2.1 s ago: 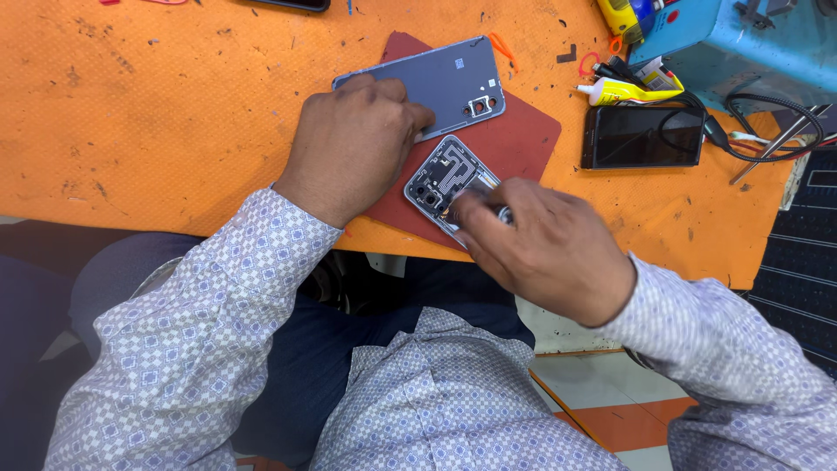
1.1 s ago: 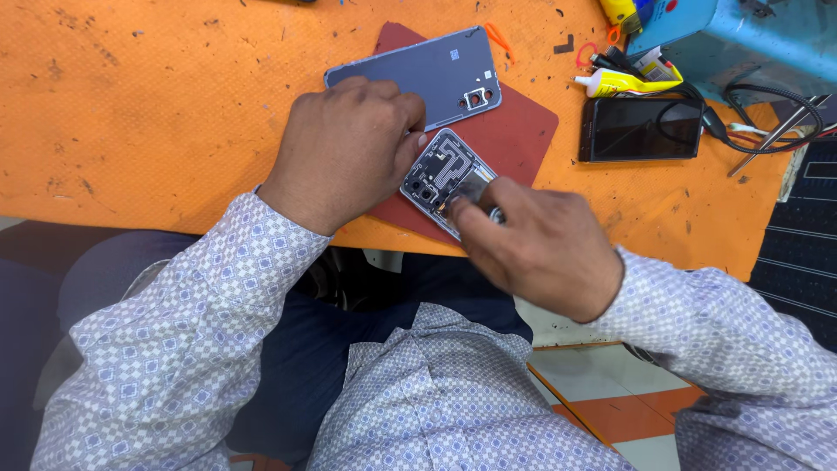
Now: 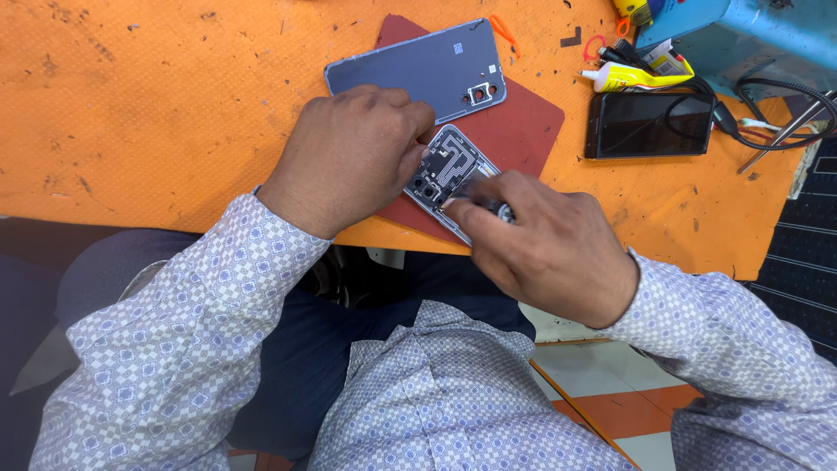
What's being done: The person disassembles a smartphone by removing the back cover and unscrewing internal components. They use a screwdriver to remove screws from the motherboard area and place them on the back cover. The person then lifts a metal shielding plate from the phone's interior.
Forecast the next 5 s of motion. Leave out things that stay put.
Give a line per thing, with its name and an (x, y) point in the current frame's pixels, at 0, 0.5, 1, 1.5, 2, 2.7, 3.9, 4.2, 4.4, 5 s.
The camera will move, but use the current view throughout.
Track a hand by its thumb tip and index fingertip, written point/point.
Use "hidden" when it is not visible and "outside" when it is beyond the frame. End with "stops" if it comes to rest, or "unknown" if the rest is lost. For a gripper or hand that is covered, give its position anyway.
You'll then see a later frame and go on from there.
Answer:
small grey precision screwdriver: (492, 207) (504, 208) (503, 206) (487, 196) (478, 207) (476, 206) (498, 175) (493, 170) (470, 194) (477, 179)
left hand: (420, 151)/(410, 138) (423, 162)/(415, 149) (422, 164)/(417, 150) (424, 196)/(433, 180) (426, 155)/(420, 146) (425, 160)/(419, 148) (431, 188)/(439, 168) (416, 138)/(414, 127) (407, 128)/(411, 120) (392, 166)/(387, 146)
right hand: (482, 241)/(462, 216) (476, 235)/(468, 207) (482, 239)/(469, 211) (491, 215)/(494, 198) (483, 220)/(492, 208) (485, 221)/(495, 207) (505, 185)/(520, 175) (501, 176)/(513, 169) (460, 203)/(471, 189) (439, 213)/(466, 195)

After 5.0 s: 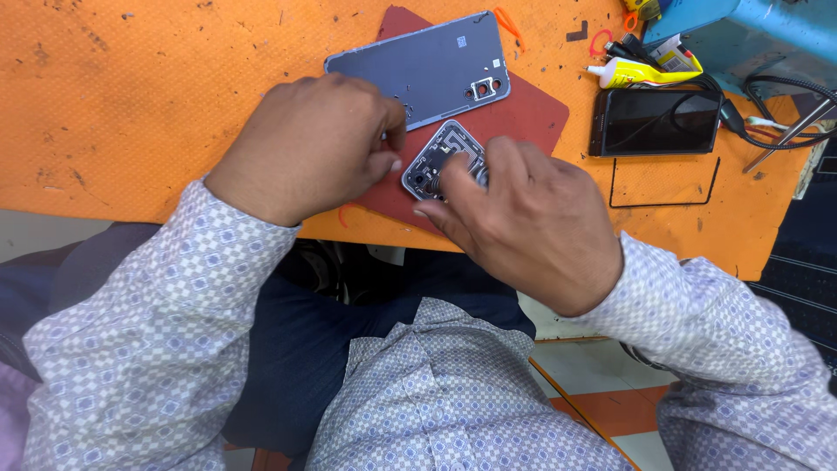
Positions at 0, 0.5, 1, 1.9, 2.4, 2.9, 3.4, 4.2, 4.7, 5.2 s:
small grey precision screwdriver: (476, 175) (440, 209) (463, 191) (466, 173) (470, 179) (456, 195) (478, 181) (470, 171) (482, 165) (453, 177)
left hand: (390, 162)/(384, 141) (385, 174)/(384, 161) (384, 176)/(383, 163) (387, 179)/(387, 162) (387, 179)/(387, 162) (383, 178)/(385, 164) (383, 182)/(384, 161) (382, 118)/(383, 108) (380, 103)/(387, 101) (389, 113)/(393, 99)
right hand: (437, 210)/(465, 192) (431, 231)/(428, 211) (437, 218)/(427, 196) (445, 199)/(456, 181) (440, 205)/(467, 195) (432, 221)/(429, 204) (451, 212)/(440, 195) (440, 191)/(450, 174) (443, 199)/(446, 183) (447, 217)/(441, 193)

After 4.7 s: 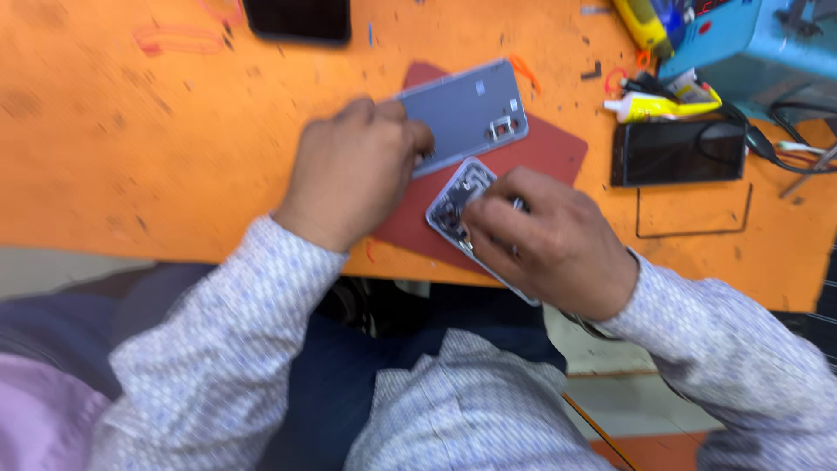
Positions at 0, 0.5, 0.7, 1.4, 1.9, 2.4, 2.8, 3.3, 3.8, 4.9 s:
small grey precision screwdriver: (505, 205) (488, 208) (502, 197) (489, 187) (484, 195) (485, 203) (482, 196) (482, 200) (483, 197) (566, 149)
left hand: (411, 151)/(417, 149) (419, 160)/(422, 148) (414, 171)/(414, 157) (414, 210)/(412, 195) (416, 214)/(417, 200) (417, 219)/(410, 207) (417, 215)/(416, 202) (410, 214)/(411, 203) (408, 218)/(410, 203) (414, 144)/(416, 138)
right hand: (469, 236)/(472, 221) (473, 253)/(468, 231) (456, 241)/(492, 213) (455, 227)/(471, 210) (474, 237)/(452, 208) (476, 253)/(457, 226) (473, 236)/(457, 215) (470, 241)/(451, 212) (478, 234)/(469, 215) (577, 159)/(587, 153)

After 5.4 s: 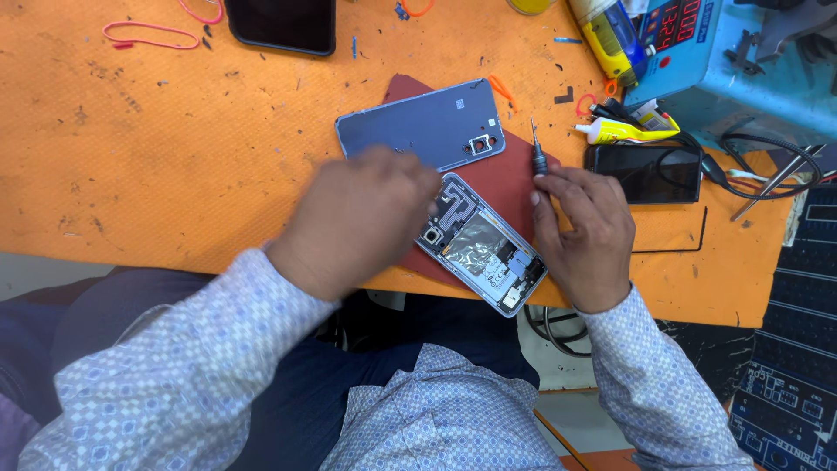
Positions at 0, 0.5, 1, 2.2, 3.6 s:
left hand: (422, 213)/(420, 203) (448, 306)/(452, 289) (446, 299)/(453, 277) (453, 296)/(459, 274) (442, 295)/(469, 249)
right hand: (538, 198)/(542, 182) (491, 314)/(510, 230) (486, 286)/(510, 234) (477, 220)/(468, 198) (489, 193)/(475, 167)

